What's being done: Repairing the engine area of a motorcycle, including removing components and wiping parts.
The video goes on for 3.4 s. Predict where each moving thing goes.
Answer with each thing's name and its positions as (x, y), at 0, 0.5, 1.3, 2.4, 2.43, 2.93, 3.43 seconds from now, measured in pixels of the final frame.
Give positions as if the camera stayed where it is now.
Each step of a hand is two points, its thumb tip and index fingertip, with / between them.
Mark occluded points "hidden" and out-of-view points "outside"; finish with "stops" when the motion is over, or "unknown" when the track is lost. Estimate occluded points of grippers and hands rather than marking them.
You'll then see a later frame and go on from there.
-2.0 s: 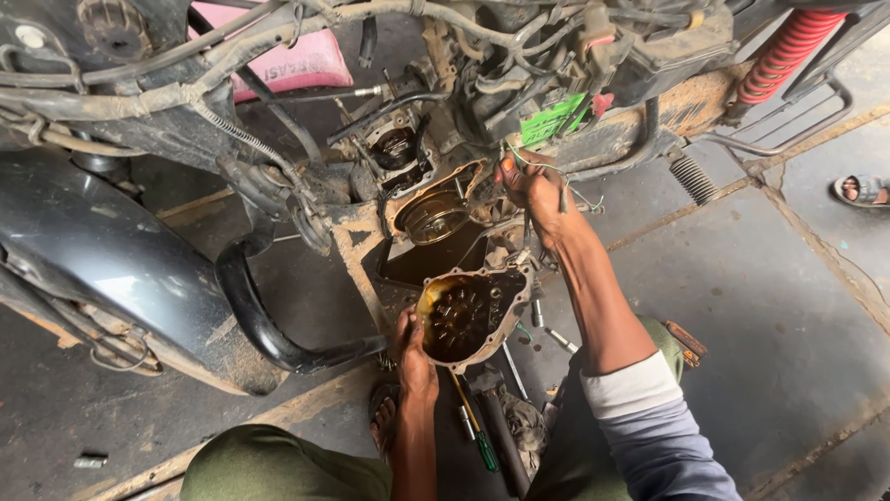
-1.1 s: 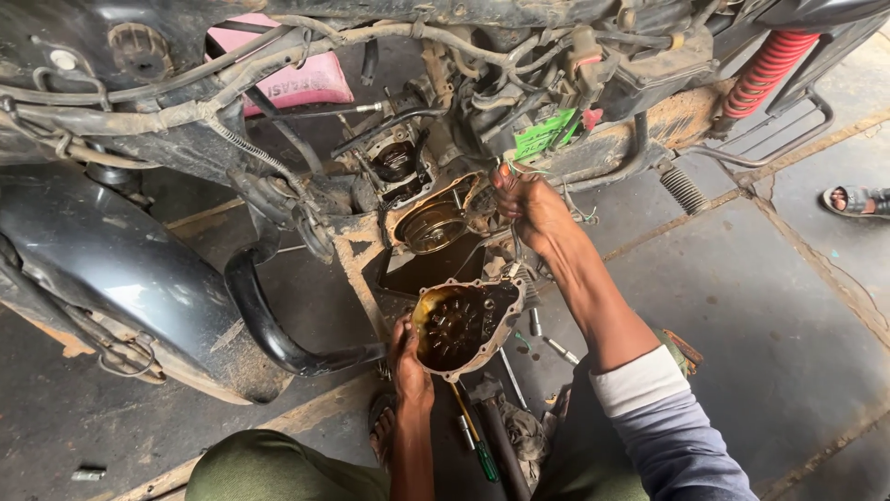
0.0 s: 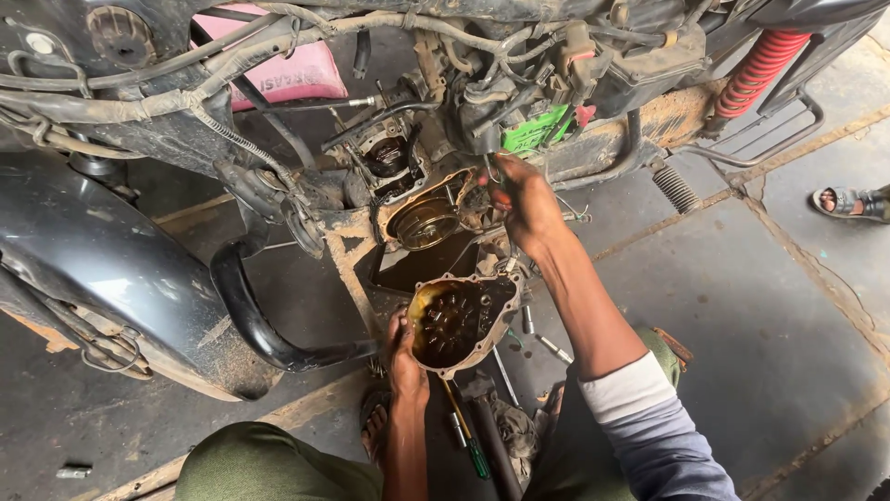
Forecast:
engine stator cover with attached wires: (460, 321) (456, 321) (463, 319) (463, 323) (461, 322) (468, 327) (495, 350)
left hand: (404, 322)/(410, 306) (401, 324)/(407, 308) (404, 318)/(414, 304) (404, 321)/(412, 307) (404, 321)/(412, 308) (412, 328)/(418, 314) (438, 333)/(442, 324)
right hand: (503, 166)/(486, 152) (502, 156)/(491, 156) (512, 148)/(511, 152) (522, 153)/(517, 152) (522, 153)/(517, 151) (518, 160)/(524, 166) (605, 213)/(595, 204)

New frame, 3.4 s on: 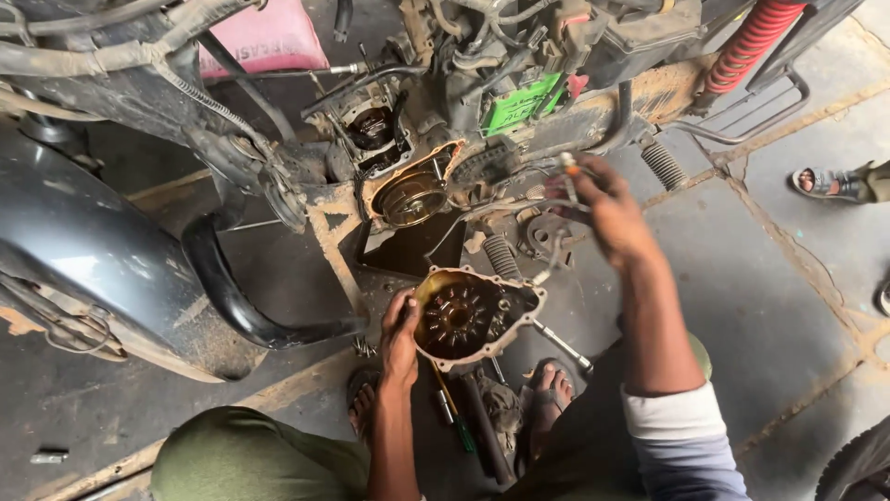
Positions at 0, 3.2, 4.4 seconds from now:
engine stator cover with attached wires: (470, 315) outside outside
small dark metal gear: hidden (456, 371) outside
left hand: (411, 301)/(415, 291) outside outside/(355, 498)
right hand: (577, 172)/(566, 162) (470, 375)/(470, 360) (369, 496)/(399, 464)

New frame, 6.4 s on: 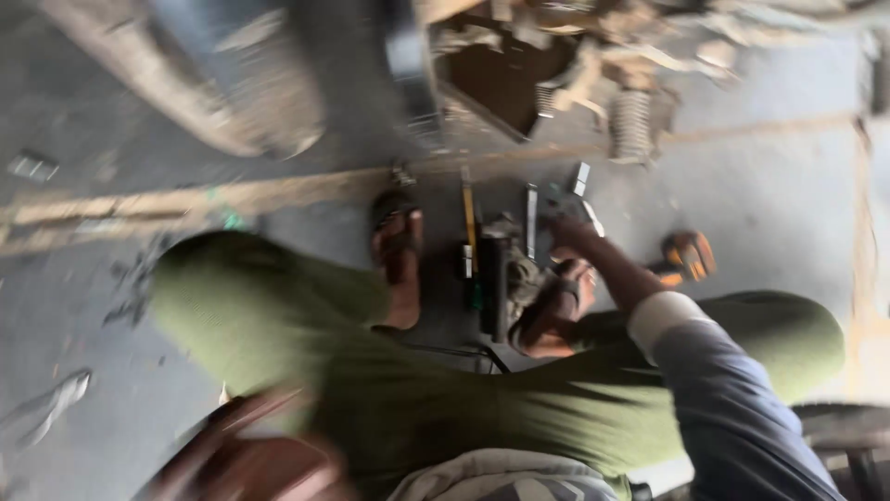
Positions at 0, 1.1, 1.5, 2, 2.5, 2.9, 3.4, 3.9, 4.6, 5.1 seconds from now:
dirty wiping rag: (520, 278) (576, 255) (542, 235) (477, 215) (531, 209) (473, 258) (487, 229) (451, 229) (513, 217) (474, 220)
left hand: (326, 433)/(305, 384) (573, 240)/(570, 207) (527, 214)/(527, 193) (462, 208)/(484, 205) (483, 190)/(495, 171) (474, 208)/(506, 189) (516, 217)/(487, 201) (438, 209)/(455, 204) (532, 226)/(536, 192) (491, 221)/(486, 208)
right hand: (554, 253)/(545, 225) (512, 264)/(525, 222) (515, 258)/(514, 231) (548, 198)/(566, 151) (561, 178)/(556, 158) (480, 221)/(476, 193) (514, 196)/(496, 211) (510, 223)/(490, 206) (548, 178)/(539, 190) (501, 196)/(488, 197)

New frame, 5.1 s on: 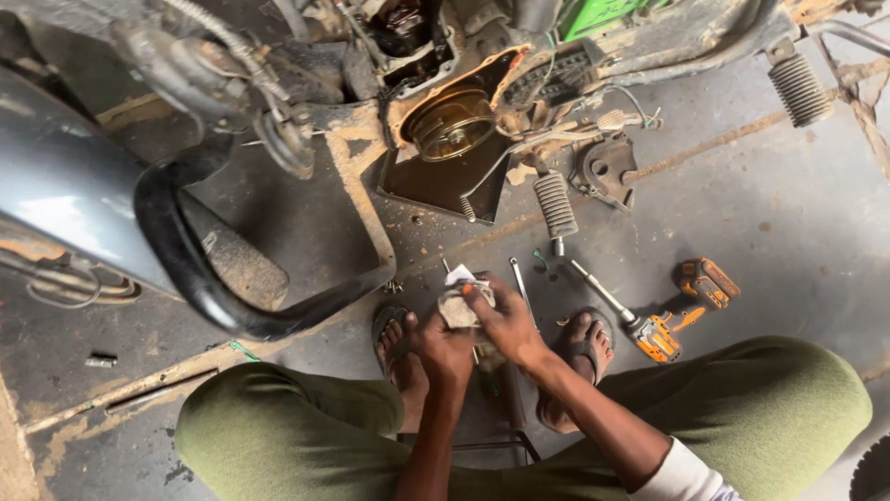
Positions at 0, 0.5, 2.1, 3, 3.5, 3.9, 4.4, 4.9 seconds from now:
dirty wiping rag: (464, 301) (475, 333) hidden hidden hidden hidden hidden hidden
left hand: (470, 311)/(463, 299) (442, 330)/(445, 296) unknown
right hand: (471, 290)/(464, 288) (478, 333)/(493, 294) unknown

